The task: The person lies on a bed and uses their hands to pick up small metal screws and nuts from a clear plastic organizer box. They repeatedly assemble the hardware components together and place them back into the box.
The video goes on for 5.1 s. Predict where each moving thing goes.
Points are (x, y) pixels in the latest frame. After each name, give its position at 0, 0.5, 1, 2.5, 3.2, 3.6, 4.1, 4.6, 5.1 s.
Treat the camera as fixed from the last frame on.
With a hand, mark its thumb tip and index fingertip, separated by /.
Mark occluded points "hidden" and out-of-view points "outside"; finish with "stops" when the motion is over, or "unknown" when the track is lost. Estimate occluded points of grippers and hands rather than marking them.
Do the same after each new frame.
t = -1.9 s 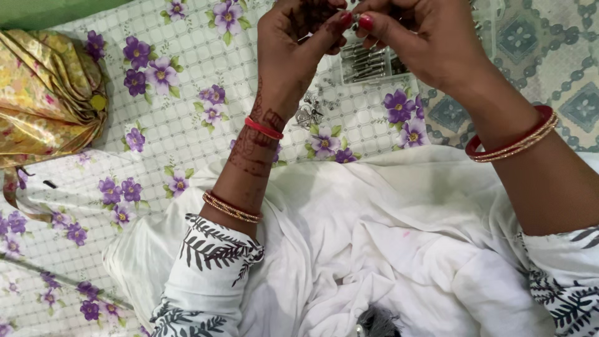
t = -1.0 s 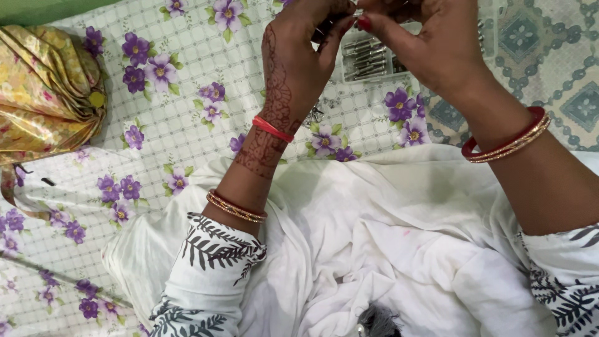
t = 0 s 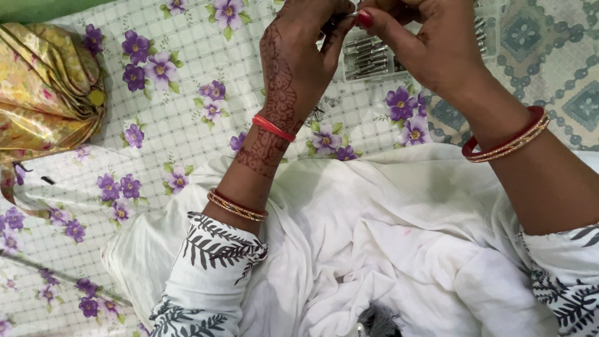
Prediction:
small silver screw with nut: (354, 14) (353, 17) (353, 18) (360, 8) outside outside hidden hidden hidden
left hand: (351, 19)/(345, 9) (354, 19)/(345, 9) (353, 22)/(344, 14) (348, 22)/(345, 7) (295, 59)/(290, 46) (312, 84)/(303, 60) (314, 80)/(312, 67) (326, 83)/(315, 71) (314, 44)/(317, 38)
right hand: (364, 20)/(367, 15) (366, 22)/(366, 16) (366, 19)/(366, 13) (366, 10)/(365, 3) outside outside (344, 115)/(335, 112) (335, 88)/(330, 79) (334, 63)/(334, 61)

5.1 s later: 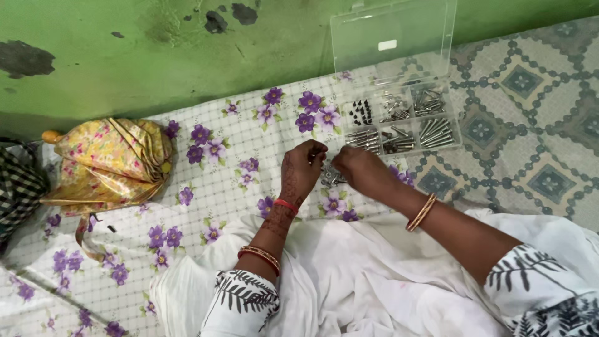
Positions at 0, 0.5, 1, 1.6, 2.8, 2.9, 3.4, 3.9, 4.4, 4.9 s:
long silver screw: hidden hidden (314, 151) (315, 151) (310, 144) (312, 145) (310, 142) (309, 138) (307, 134) (300, 139)
small silver screw with nut: hidden (336, 137) (336, 140) (337, 141) (338, 134) (338, 134) (335, 134) (335, 133) (367, 92) (348, 103)
left hand: (321, 154)/(323, 150) (337, 151)/(334, 133) (331, 144)/(330, 137) (333, 145)/(332, 137) (335, 138)/(332, 133) (335, 138)/(334, 133) (332, 137)/(334, 131) (332, 136)/(334, 131) (320, 130)/(320, 124) (316, 132)/(316, 131)
right hand: (337, 169)/(337, 167) (345, 140)/(340, 137) (345, 141)/(338, 141) (343, 144)/(342, 140) (343, 135)/(339, 133) (342, 134)/(340, 132) (341, 138)/(340, 132) (343, 139)/(340, 133) (373, 94)/(374, 92) (354, 105)/(355, 102)

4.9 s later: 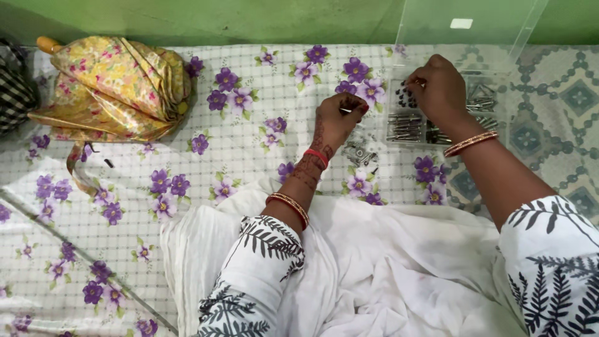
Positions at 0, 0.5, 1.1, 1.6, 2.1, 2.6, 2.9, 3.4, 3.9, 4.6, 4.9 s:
small silver screw with nut: hidden hidden hidden hidden hidden (391, 123) (396, 120) (402, 119) stops
left hand: (365, 106)/(364, 106) (367, 111)/(364, 109) (368, 163)/(365, 141) (367, 147)/(367, 140) (364, 156)/(365, 153) (385, 121)/(387, 116) (394, 119)/(394, 118) (394, 121)/(397, 123) (397, 124)/(401, 116) stops
right hand: (409, 88)/(412, 85) (407, 85)/(407, 81) (434, 111)/(434, 106) (412, 125)/(410, 119) (420, 117)/(417, 112) (401, 130)/(397, 122) (404, 128)/(403, 122) (410, 125)/(410, 117) (416, 121)/(410, 118) stops

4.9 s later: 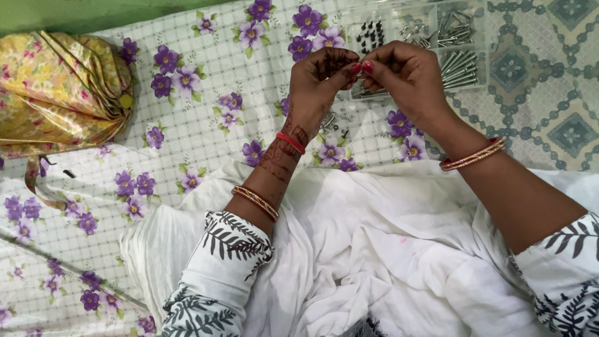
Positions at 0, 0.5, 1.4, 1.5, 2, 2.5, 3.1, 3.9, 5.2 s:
long silver screw: hidden (329, 76) hidden hidden hidden (330, 74) (329, 76) (323, 63) (328, 76)
small silver screw with nut: (360, 63) (361, 62) (361, 63) (361, 62) (359, 62) (360, 64) (360, 64) (390, 34) hidden
left hand: (354, 66)/(354, 59) (353, 67)/(355, 57) (354, 68)/(356, 58) (353, 68)/(356, 58) (353, 67)/(354, 58) (355, 72)/(354, 61) (353, 70)/(355, 58) (343, 57)/(343, 48) (331, 78)/(326, 71)
right hand: (370, 65)/(365, 62) (369, 64)/(365, 60) (369, 66)/(365, 62) (369, 66)/(365, 63) (367, 68)/(365, 59) (368, 65)/(364, 62) (369, 65)/(365, 58) (394, 34)/(398, 32) (383, 49)/(384, 42)

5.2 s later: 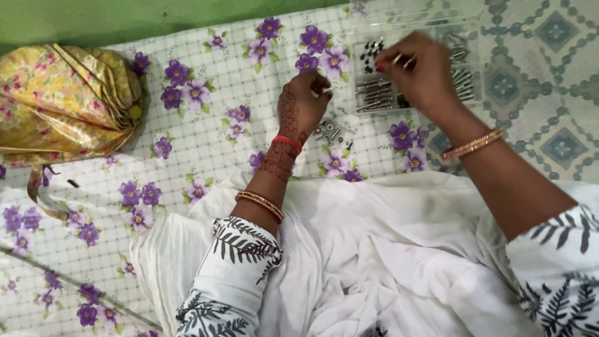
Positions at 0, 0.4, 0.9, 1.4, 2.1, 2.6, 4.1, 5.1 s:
left hand: (330, 93)/(325, 86) (318, 123)/(315, 115) (323, 120)/(321, 122) (332, 118)/(336, 114) (341, 102)/(343, 103) (346, 96)/(347, 93) (348, 94)/(349, 92) (349, 93)/(352, 89)
right hand: (380, 67)/(381, 61) (365, 160)/(365, 156) (350, 133)/(342, 128) (344, 126)/(343, 121) (356, 102)/(354, 95) (360, 99)/(358, 90) (361, 93)/(361, 86) (362, 91)/(362, 85)

